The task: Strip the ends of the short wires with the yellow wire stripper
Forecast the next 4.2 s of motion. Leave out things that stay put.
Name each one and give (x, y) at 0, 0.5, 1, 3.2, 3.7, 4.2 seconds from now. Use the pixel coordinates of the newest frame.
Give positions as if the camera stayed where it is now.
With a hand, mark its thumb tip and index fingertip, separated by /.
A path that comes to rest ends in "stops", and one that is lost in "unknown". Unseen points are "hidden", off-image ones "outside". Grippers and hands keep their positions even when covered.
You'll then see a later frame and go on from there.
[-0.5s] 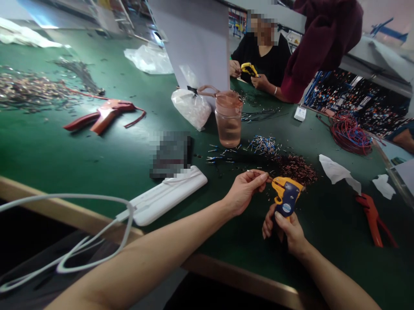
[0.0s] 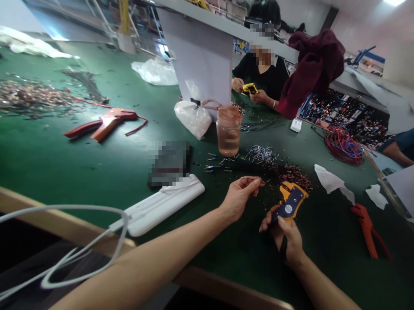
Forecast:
yellow wire stripper: (292, 201) (292, 202) (289, 200) hidden hidden (301, 203)
short black wire: (252, 181) (256, 189) (260, 197) (267, 196) stops
left hand: (265, 181)/(262, 183) (270, 191)/(266, 190) (275, 198)/(272, 198) (276, 206)/(275, 193) (273, 202)/(275, 196) (273, 202)/(274, 196)

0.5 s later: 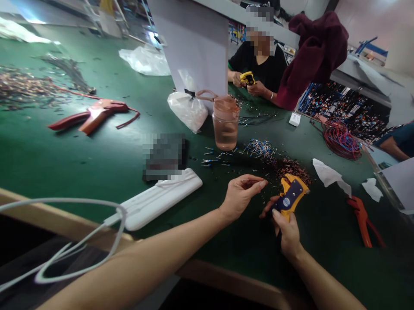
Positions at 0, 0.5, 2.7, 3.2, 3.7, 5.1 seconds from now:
yellow wire stripper: (290, 195) (287, 193) hidden hidden (299, 195) (283, 198)
short black wire: (254, 183) (258, 190) (265, 189) (264, 189) (262, 191) (252, 179)
left hand: (268, 184)/(264, 183) (273, 191)/(270, 191) (274, 199)/(273, 187) (271, 195)/(273, 190) (271, 195)/(272, 190) (264, 180)/(256, 178)

